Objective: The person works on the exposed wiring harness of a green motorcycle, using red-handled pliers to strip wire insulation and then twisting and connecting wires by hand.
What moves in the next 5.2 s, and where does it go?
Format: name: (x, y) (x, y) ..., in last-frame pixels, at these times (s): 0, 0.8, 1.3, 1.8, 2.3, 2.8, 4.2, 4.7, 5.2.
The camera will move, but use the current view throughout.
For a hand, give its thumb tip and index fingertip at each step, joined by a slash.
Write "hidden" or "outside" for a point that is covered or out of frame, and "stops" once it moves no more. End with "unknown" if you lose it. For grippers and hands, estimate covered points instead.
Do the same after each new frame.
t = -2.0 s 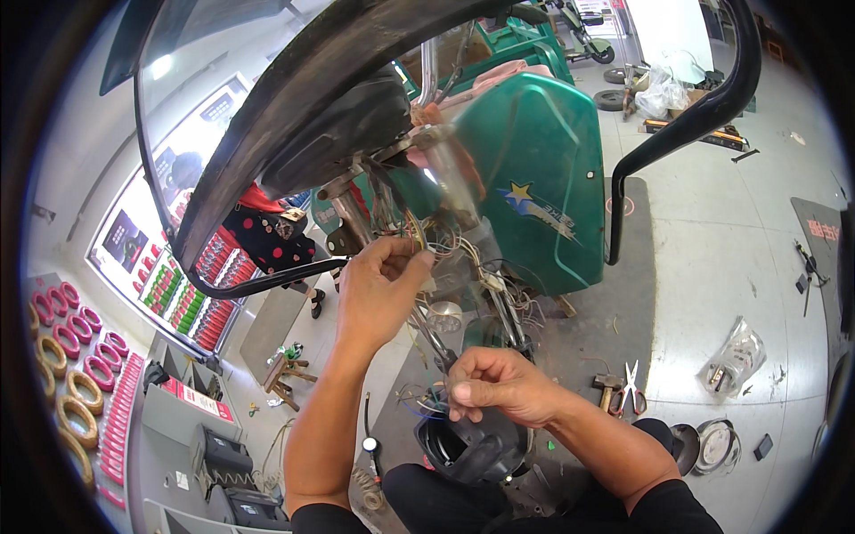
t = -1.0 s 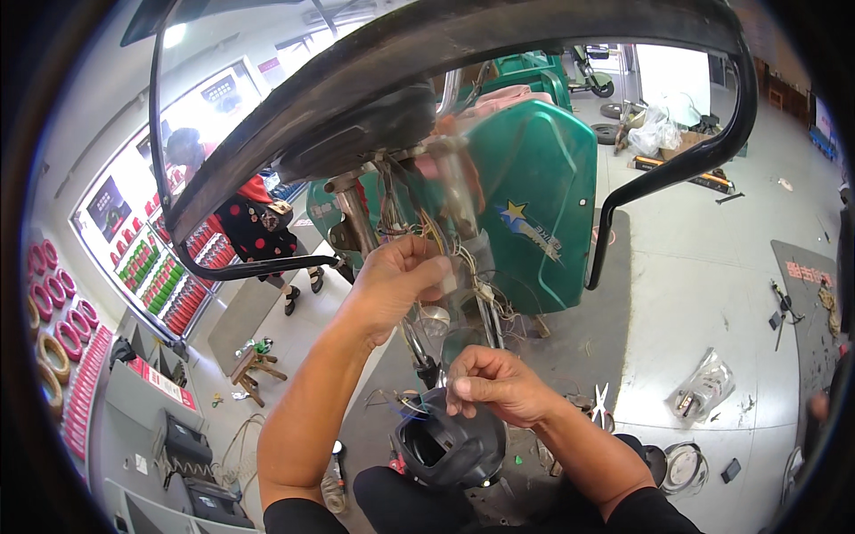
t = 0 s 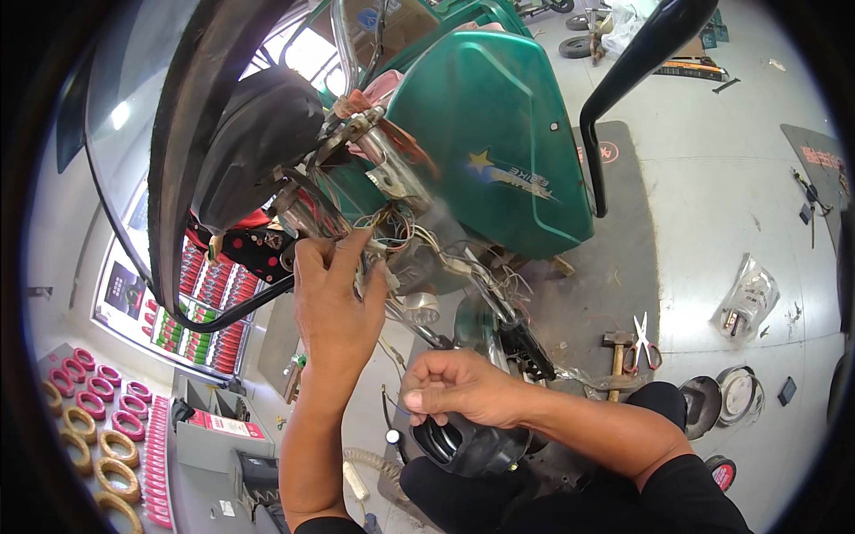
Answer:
multicolored wiring harness with white connectors: (378, 243) (355, 259) (346, 262) (351, 265) (351, 257) (379, 242) (372, 247) stops
thin black wire: (401, 383) (389, 403) (384, 398) (388, 406) (386, 398) (393, 396) (395, 389) stops
left hand: (371, 274)/(363, 231) (327, 287)/(334, 241) (327, 288)/(307, 243) (331, 287)/(305, 242) (340, 286)/(316, 238) (378, 264)/(367, 223) (372, 270)/(367, 251) (359, 250)/(362, 238) (373, 283)/(365, 268)
right hand: (407, 397)/(409, 400) (405, 410)/(405, 408) (404, 405)/(404, 399) (404, 420)/(404, 415) (400, 418)/(401, 410) (402, 419)/(402, 410) (404, 406)/(405, 399) (403, 401)/(405, 394) (407, 397)/(409, 391)

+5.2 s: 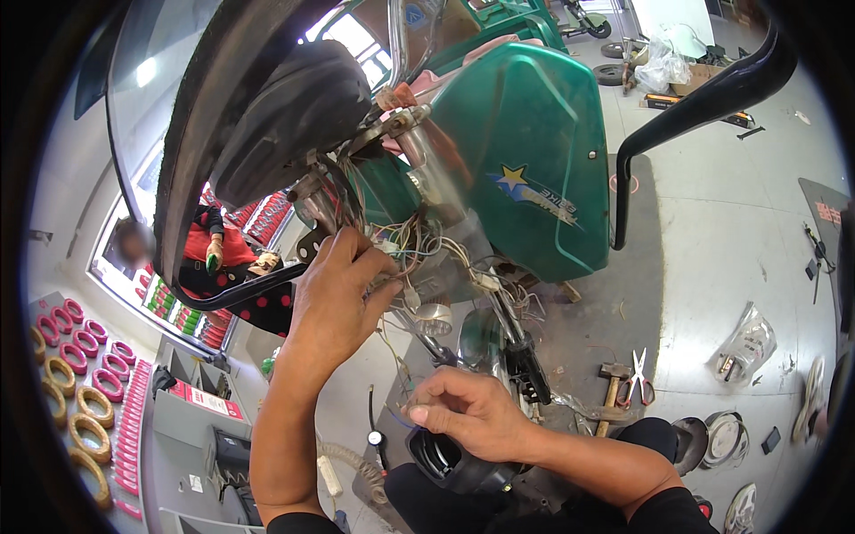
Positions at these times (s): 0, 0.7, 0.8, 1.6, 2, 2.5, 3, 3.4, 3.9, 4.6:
multicolored wiring harness with white connectors: (394, 254) (384, 252) (385, 251) (400, 240) (381, 234) (372, 232) (369, 231) (369, 235) (367, 237) (367, 245)
thin black wire: (406, 398) (406, 389) (407, 388) (405, 385) (406, 377) (407, 375) (408, 374) (409, 376) (413, 367) (440, 346)
left hand: (393, 289)/(387, 272) (372, 261)/(363, 240) (368, 257)/(361, 237) (393, 265)/(390, 252) (360, 229)/(354, 220) (348, 214)/(346, 198) (349, 218)/(347, 202) (351, 218)/(350, 203) stops
right hand: (414, 412)/(415, 405) (414, 409)/(414, 404) (414, 409)/(414, 404) (411, 401)/(410, 394) (415, 389)/(415, 383) (420, 389)/(423, 386) (420, 387)/(420, 379) (418, 388)/(419, 383) (425, 380)/(425, 375) (462, 328)/(464, 327)

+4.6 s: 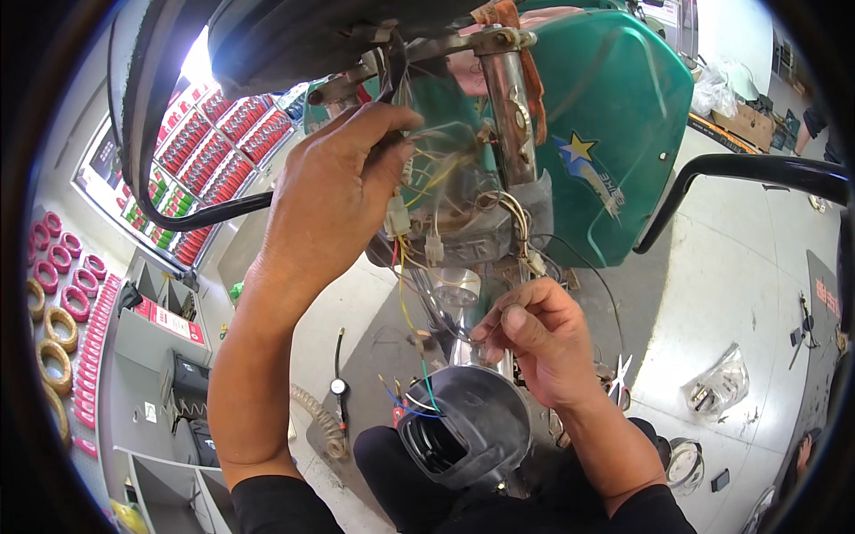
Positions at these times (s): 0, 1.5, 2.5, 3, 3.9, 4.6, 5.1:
multicolored wiring harness with white connectors: (412, 180) (416, 169) (417, 188) (420, 189) (428, 185) (421, 192) (410, 194)
thin black wire: (478, 330) (402, 345) (388, 290) stops
left hand: (405, 147)/(402, 121) (391, 145)/(391, 125) (385, 221)/(406, 204) (383, 232)/(404, 213) (430, 233)/(416, 208) (418, 239)/(420, 215) (409, 251)/(419, 225)
right hand: (511, 314)/(507, 310) (420, 413)/(417, 397) (569, 171)/(563, 172) (501, 157)/(501, 154) (493, 148)/(482, 151) (499, 148)/(487, 145) (486, 147)/(488, 152)

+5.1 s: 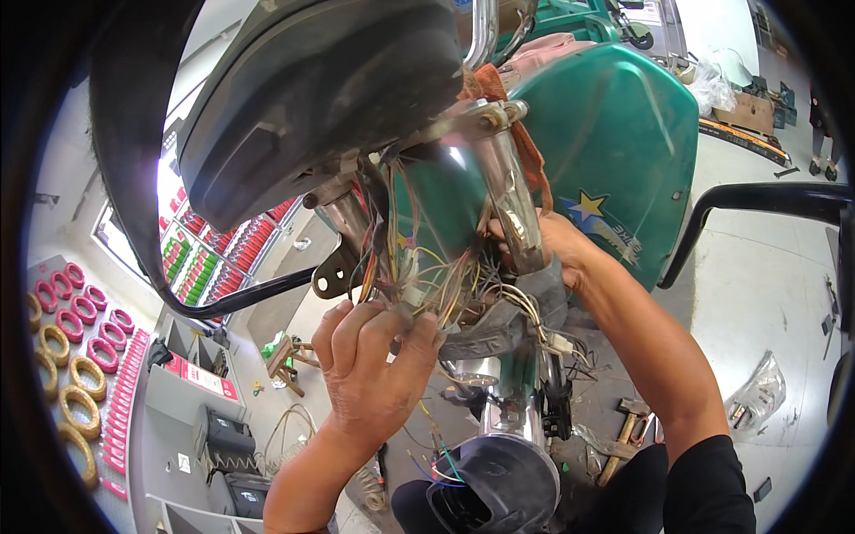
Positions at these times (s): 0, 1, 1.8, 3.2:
left hand: (424, 345)/(429, 325) (388, 307)/(393, 288) (376, 290)/(361, 255) (395, 276)/(379, 259)

